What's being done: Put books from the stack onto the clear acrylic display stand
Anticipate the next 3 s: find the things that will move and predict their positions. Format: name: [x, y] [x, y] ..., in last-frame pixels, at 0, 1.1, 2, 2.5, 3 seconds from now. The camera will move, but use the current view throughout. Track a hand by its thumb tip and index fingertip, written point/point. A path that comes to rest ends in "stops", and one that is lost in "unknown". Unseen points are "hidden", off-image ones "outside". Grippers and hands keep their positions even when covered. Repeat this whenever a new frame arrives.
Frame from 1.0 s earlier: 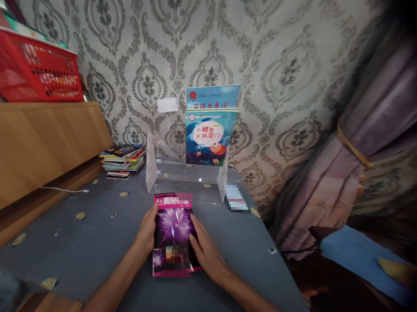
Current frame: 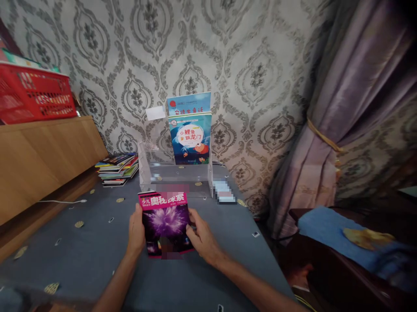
magenta book with purple burst cover: [166, 224] [179, 174] [194, 152] [192, 160] [196, 159]
right hand: [187, 225]/[179, 212] [197, 183]/[194, 182] [207, 157]/[203, 151] [207, 163]/[205, 152] [211, 161]/[210, 151]

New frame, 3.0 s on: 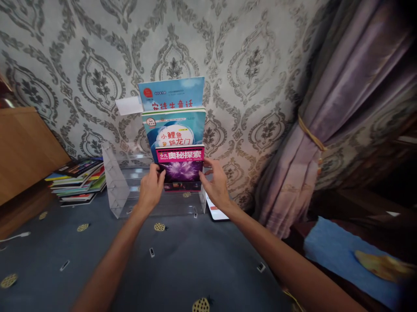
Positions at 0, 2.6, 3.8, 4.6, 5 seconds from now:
magenta book with purple burst cover: [182, 169] [178, 179] stops
dark blue military book with black back cover: [76, 168] [76, 168] [70, 177] [67, 238] [69, 262]
left hand: [163, 171]/[161, 172] outside/[41, 292] [60, 197]/[69, 186] [42, 266]/[64, 245] [37, 304]/[60, 274]
right hand: [201, 172]/[200, 158] [176, 222]/[180, 207] [148, 260]/[149, 257] [150, 263]/[148, 258] [151, 262]/[146, 259]

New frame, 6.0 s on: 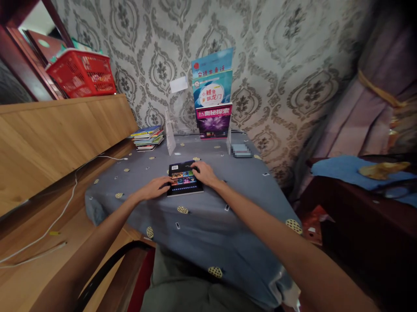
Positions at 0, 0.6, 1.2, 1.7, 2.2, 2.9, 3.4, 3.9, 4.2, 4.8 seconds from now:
dark blue military book with black back cover: [184, 178] [186, 176] [190, 173] [190, 170] [190, 173] [190, 173] [190, 172] [187, 168] [189, 166] [191, 163]
left hand: [169, 187]/[176, 184] [183, 168]/[185, 165] [188, 166]/[190, 162] [189, 167]/[192, 163] [189, 166]/[190, 162] [187, 166]/[186, 154] [188, 165]/[188, 157] [200, 168]/[199, 167] [206, 173]/[202, 172] [206, 169]/[204, 171]
right hand: [194, 170]/[189, 167] [195, 167]/[193, 164] [202, 165]/[200, 160] [203, 164]/[201, 162] [204, 163]/[201, 161] [188, 163]/[182, 164] [208, 160]/[202, 160] [210, 160]/[204, 162] [209, 161]/[205, 162] [211, 155]/[206, 159]

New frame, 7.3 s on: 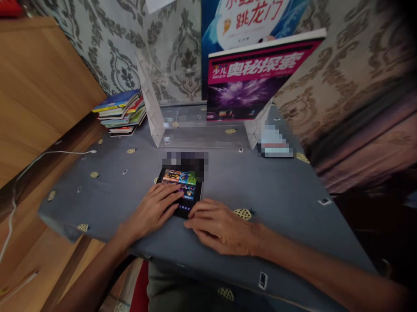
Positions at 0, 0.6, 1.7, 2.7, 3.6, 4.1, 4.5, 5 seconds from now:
left hand: [176, 205]/[184, 195] [168, 169]/[171, 161] [165, 164]/[166, 159] [175, 157]/[176, 155] [207, 188]/[204, 177] [207, 186]/[205, 177] [207, 188]/[207, 178] [170, 195]/[175, 185]
right hand: [194, 230]/[184, 233] [197, 180]/[191, 169] [193, 214]/[186, 196] [210, 186]/[205, 172] [220, 175]/[216, 171] [222, 174]/[215, 170] [225, 174]/[215, 168] [214, 184]/[204, 180]

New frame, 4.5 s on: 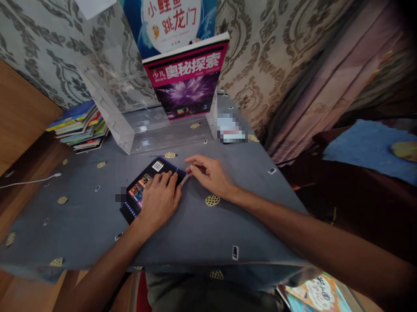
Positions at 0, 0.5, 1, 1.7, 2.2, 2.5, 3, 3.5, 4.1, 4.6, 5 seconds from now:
dark blue military book with black back cover: [153, 189] [152, 193] [152, 191] [150, 190] [151, 191] [151, 192] [160, 190] [168, 175] [161, 162] [153, 187] [156, 197]
left hand: [179, 184]/[179, 175] [145, 200]/[150, 189] [157, 226]/[158, 203] [161, 222]/[164, 209] [141, 188]/[138, 175] [137, 178]/[135, 169] [144, 163]/[145, 164] [149, 162]/[151, 150] [145, 173]/[147, 154] [134, 195]/[152, 182] [140, 200]/[148, 181]
right hand: [191, 167]/[182, 164] [185, 178]/[177, 177] [176, 170]/[168, 163] [175, 201]/[165, 199] [166, 210]/[160, 202] [163, 195]/[161, 176] [168, 186]/[166, 164] [176, 158]/[177, 154] [178, 150]/[176, 142] [176, 180]/[166, 182] [177, 201]/[165, 206]

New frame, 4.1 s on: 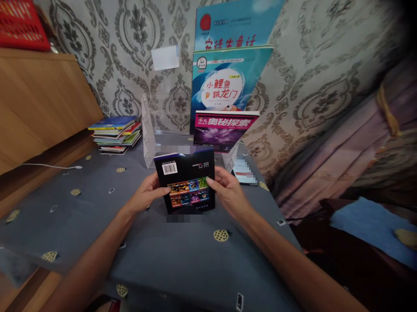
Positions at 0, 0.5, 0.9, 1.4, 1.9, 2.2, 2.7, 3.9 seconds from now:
dark blue military book with black back cover: [187, 183] [175, 203] [169, 214] [167, 214] [169, 214] stops
left hand: [172, 188]/[175, 172] [162, 205]/[174, 198] [152, 212]/[165, 196] [143, 199]/[161, 195] [172, 198]/[187, 195] [174, 196]/[183, 193] [193, 210]/[185, 193] [176, 230]/[182, 209]
right hand: [206, 178]/[203, 170] [196, 202]/[187, 202] [187, 224]/[175, 226] [185, 231]/[172, 229] [184, 222]/[176, 221] [200, 197]/[192, 193] [204, 192]/[194, 187] [198, 196]/[193, 194]

